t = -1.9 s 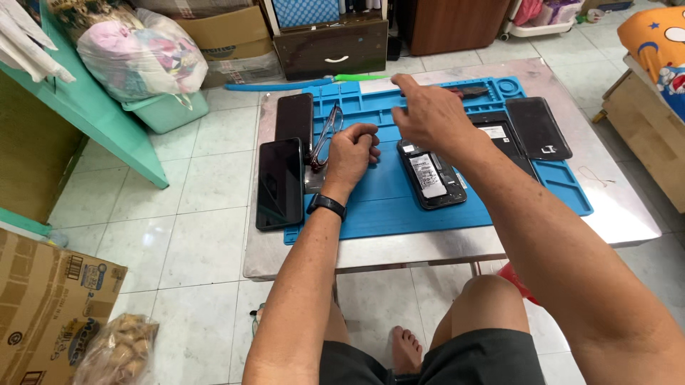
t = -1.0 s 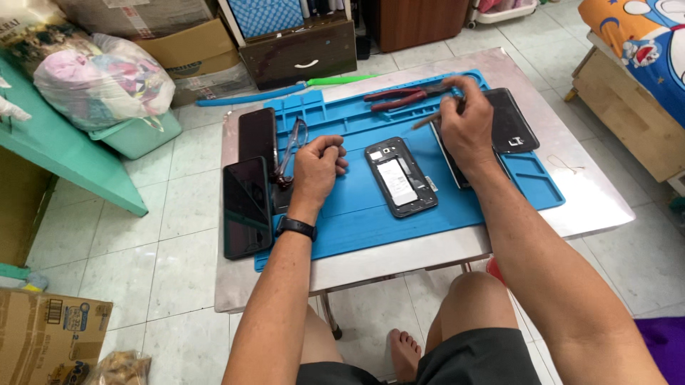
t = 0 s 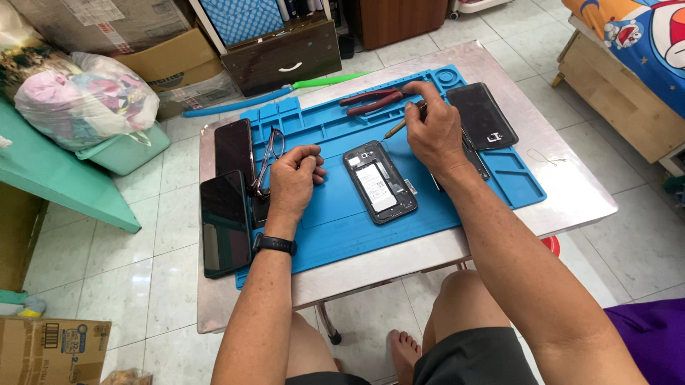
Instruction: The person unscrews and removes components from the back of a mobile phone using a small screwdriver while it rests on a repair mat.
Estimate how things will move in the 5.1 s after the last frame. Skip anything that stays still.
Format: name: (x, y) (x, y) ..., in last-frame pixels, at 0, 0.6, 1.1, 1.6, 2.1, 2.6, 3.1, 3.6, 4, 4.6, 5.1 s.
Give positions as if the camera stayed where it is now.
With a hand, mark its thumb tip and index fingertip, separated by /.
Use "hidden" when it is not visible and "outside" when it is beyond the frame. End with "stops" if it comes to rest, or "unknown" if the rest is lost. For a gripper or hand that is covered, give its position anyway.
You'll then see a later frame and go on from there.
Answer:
small brass-colored screwdriver: (405, 122) (405, 122) (395, 126) (396, 124) (379, 125) hidden hidden hidden hidden hidden hidden
right hand: (412, 105)/(405, 92) (415, 103)/(406, 92) (398, 114)/(390, 91) (402, 111)/(392, 90) (372, 96)/(373, 87) (370, 105)/(371, 98) (374, 106)/(371, 101) (369, 101)/(367, 102) (368, 109)/(369, 104) (371, 106)/(367, 107) (369, 110)/(362, 104)

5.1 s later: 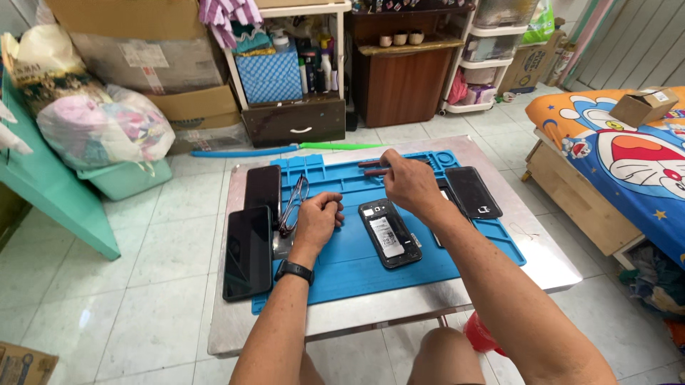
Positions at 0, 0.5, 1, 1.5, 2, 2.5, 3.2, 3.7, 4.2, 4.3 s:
right hand: (389, 171)/(384, 166) (394, 178)/(380, 162) (394, 172)/(389, 163) (391, 166)/(392, 162) (383, 164)/(375, 157) (392, 167)/(393, 152) (386, 179)/(386, 162) (392, 171)/(395, 160) (392, 177)/(379, 157) (389, 178)/(376, 154)

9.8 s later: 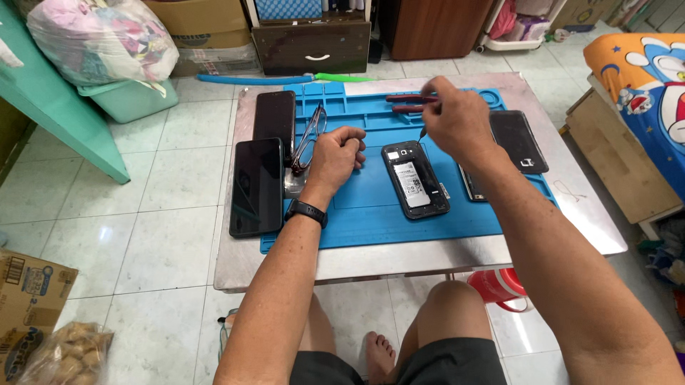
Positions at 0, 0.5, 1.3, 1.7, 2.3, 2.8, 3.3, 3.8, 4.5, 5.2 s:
small brass-colored screwdriver: (426, 126) (427, 124) (431, 120) (428, 122) (424, 128) (427, 122) (426, 123) (425, 122) (437, 118) (440, 111)
right hand: (428, 109)/(425, 95) (429, 114)/(419, 90) (428, 110)/(424, 90) (428, 110)/(422, 91) (424, 106)/(418, 92) (420, 110)/(422, 87) (418, 107)/(419, 88) (424, 114)/(411, 90) (434, 117)/(427, 82) (430, 117)/(438, 73)

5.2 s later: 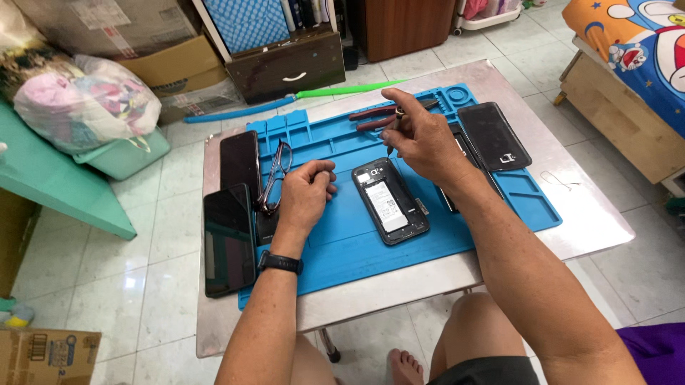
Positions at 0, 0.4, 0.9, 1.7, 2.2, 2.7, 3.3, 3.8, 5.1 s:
small brass-colored screwdriver: (396, 126) (390, 130) (381, 126) (382, 131) (390, 129) (391, 127) (389, 131) (394, 130) (403, 124)
left hand: (324, 175)/(334, 166) (325, 176)/(335, 167) (325, 176)/(336, 166) (325, 177)/(336, 167) (326, 178)/(337, 169) (326, 178)/(338, 169) (325, 176)/(338, 167) (327, 176)/(338, 167) (393, 238)/(377, 185)
right hand: (387, 134)/(384, 88) (375, 140)/(381, 133) (375, 138)/(376, 138) (376, 142)/(375, 141) (380, 145)/(379, 141) (382, 141)/(385, 140) (381, 134)/(382, 138) (387, 136)/(381, 133) (388, 131)/(394, 141)

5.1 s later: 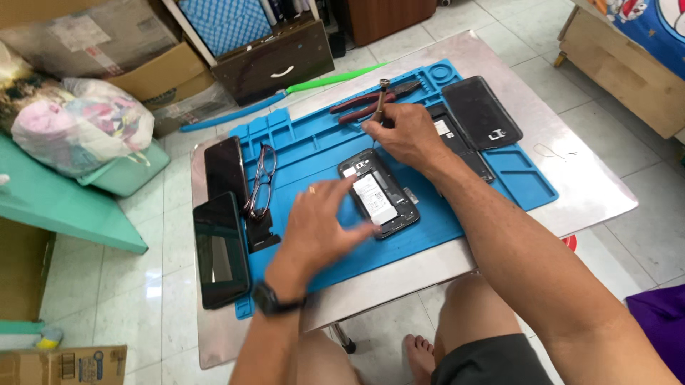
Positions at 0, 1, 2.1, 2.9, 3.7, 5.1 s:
small brass-colored screwdriver: (380, 110) (381, 115) (380, 118) (391, 116) (372, 126) (379, 216)
opened black phone with white battery label: (379, 195) (374, 194) (373, 195) (372, 183) (378, 181) (368, 156)
left hand: (378, 231)/(357, 178) (372, 199)/(345, 167) (350, 166)/(333, 151) (331, 156)/(317, 147) (365, 162)/(342, 138) (351, 133)/(355, 128)
right hand: (366, 120)/(374, 129) (368, 123)/(372, 140) (373, 117)/(380, 146) (380, 114)/(374, 135) (365, 113)/(361, 142) (380, 215)/(387, 242)

